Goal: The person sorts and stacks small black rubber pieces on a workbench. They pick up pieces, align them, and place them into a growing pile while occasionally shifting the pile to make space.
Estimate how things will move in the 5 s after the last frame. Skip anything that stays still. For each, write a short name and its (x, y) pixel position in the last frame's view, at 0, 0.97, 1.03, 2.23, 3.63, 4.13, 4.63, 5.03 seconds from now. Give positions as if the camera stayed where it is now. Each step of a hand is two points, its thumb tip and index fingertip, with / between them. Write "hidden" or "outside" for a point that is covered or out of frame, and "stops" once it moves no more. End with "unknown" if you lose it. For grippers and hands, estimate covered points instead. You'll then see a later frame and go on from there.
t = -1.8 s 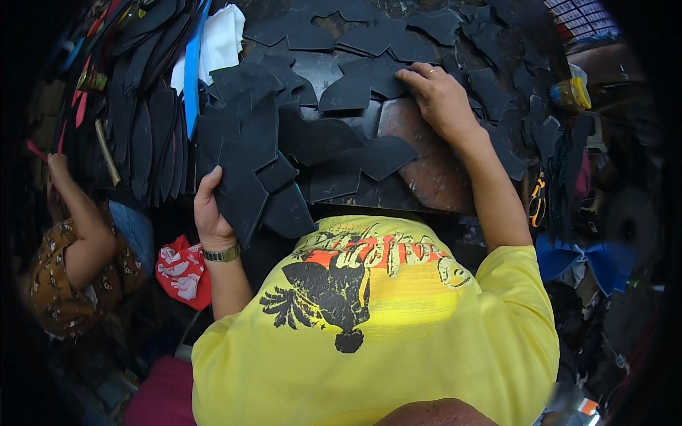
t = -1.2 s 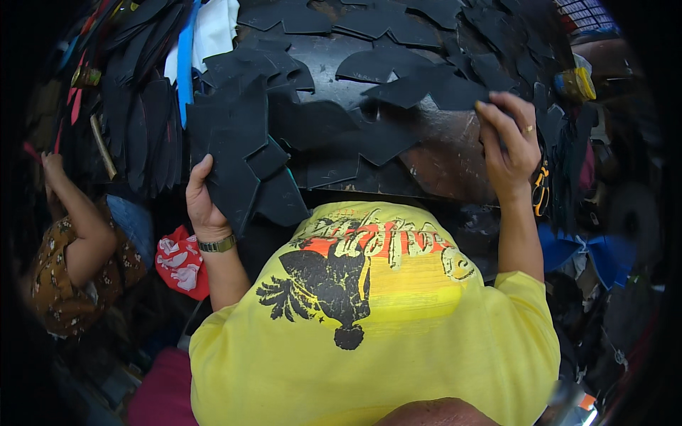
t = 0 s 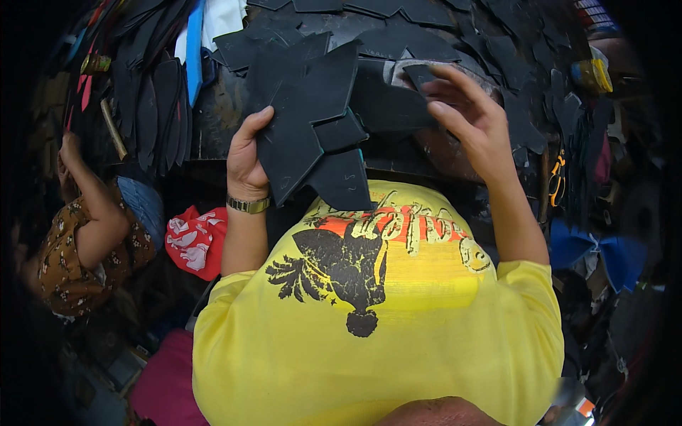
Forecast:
stack of black rubber pieces: (314, 122) (248, 121) (248, 121) (237, 108) (241, 122) (257, 121) (221, 126) (298, 127)
black wing-shaped rubber piece: (410, 96) (395, 76) (394, 92) (404, 54) (425, 80) stops
black wing-shaped rubber piece: (362, 127) (362, 127) (362, 127) (362, 127) (348, 127) (411, 114) (449, 106) (373, 111)
left hand: (260, 111)/(286, 100) (190, 128)/(213, 106) (189, 126)/(212, 103) (183, 126)/(206, 100) (192, 141)/(214, 114) (202, 134)/(226, 110) (178, 144)/(194, 122) (236, 121)/(259, 110)
right hand: (437, 109)/(434, 76) (438, 114)/(434, 91) (425, 124)/(418, 102) (437, 94)/(437, 70) (391, 132)/(391, 111) (445, 135)/(459, 122) (470, 127)/(476, 125) (385, 157)/(411, 99)

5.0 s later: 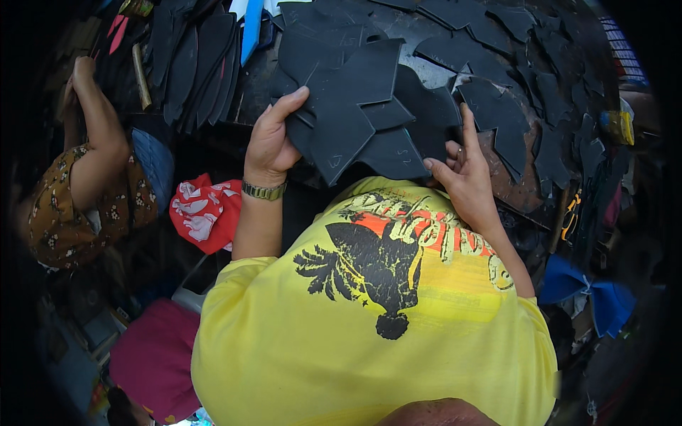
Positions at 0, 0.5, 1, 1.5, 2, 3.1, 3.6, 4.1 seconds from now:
stack of black rubber pieces: (352, 112) (306, 81) (314, 66) (320, 64) (330, 64) (335, 68) stops
black wing-shaped rubber piece: (363, 40) (363, 40) (360, 28) (410, 8) outside hidden hidden hidden
left hand: (288, 91)/(316, 85) (262, 83)/(293, 63) (267, 73)/(294, 55) (270, 71)/(298, 57) (280, 74)/(305, 58) (280, 77)/(304, 60) (291, 70)/(313, 55) (299, 63)/(318, 50)
right hand: (429, 162)/(461, 111) (440, 91)/(440, 58) (383, 42)/outside (451, 24)/outside outside outside outside (362, 10)/outside

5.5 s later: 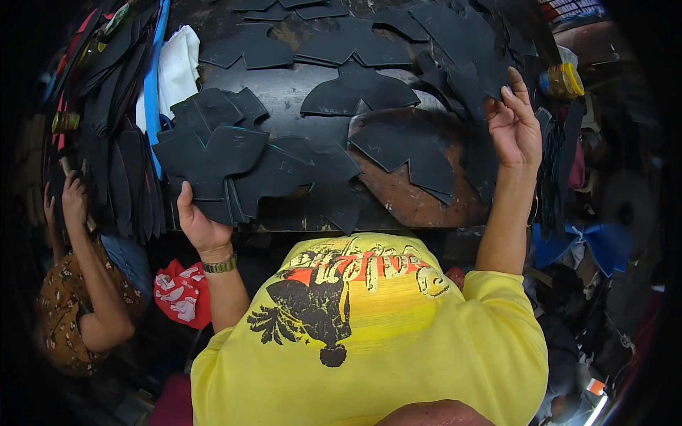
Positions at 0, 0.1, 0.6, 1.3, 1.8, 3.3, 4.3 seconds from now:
stack of black rubber pieces: (218, 165) (217, 163) (212, 159) (202, 150) (201, 160) (270, 175) (279, 179)
black rubber piece with green underside: (471, 59) (469, 56) (554, 82) (558, 133) (488, 135) (435, 98) (411, 126)
left hand: (178, 189)/(194, 157) (176, 189)/(191, 156) (174, 189)/(186, 155) (163, 192)/(178, 159) (162, 200)/(172, 166) (208, 194)/(226, 167) (215, 195)/(235, 166)
right hand: (507, 94)/(509, 71) (507, 94)/(508, 67) (542, 125)/(519, 89) (549, 160)/(551, 125) (500, 178)/(498, 137) (446, 131)/(455, 115) (449, 134)/(447, 119)

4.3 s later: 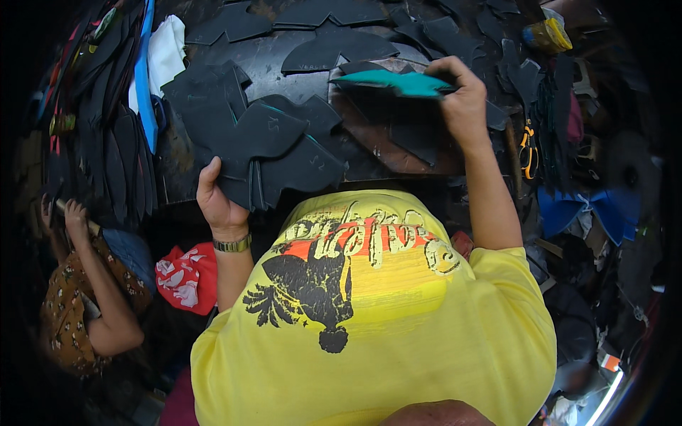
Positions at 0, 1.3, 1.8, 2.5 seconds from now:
stack of black rubber pieces: (266, 144) (260, 143) (262, 144) (305, 148)
black rubber piece with green underside: (394, 82) (455, 38) (446, 40) (421, 56)
left hand: (204, 165)/(222, 135) (200, 166)/(218, 137) (202, 166)/(221, 136) (247, 153)/(274, 134)
right hand: (435, 87)/(429, 70) (441, 72)/(442, 57) (433, 76)/(451, 68) (428, 90)/(436, 77)

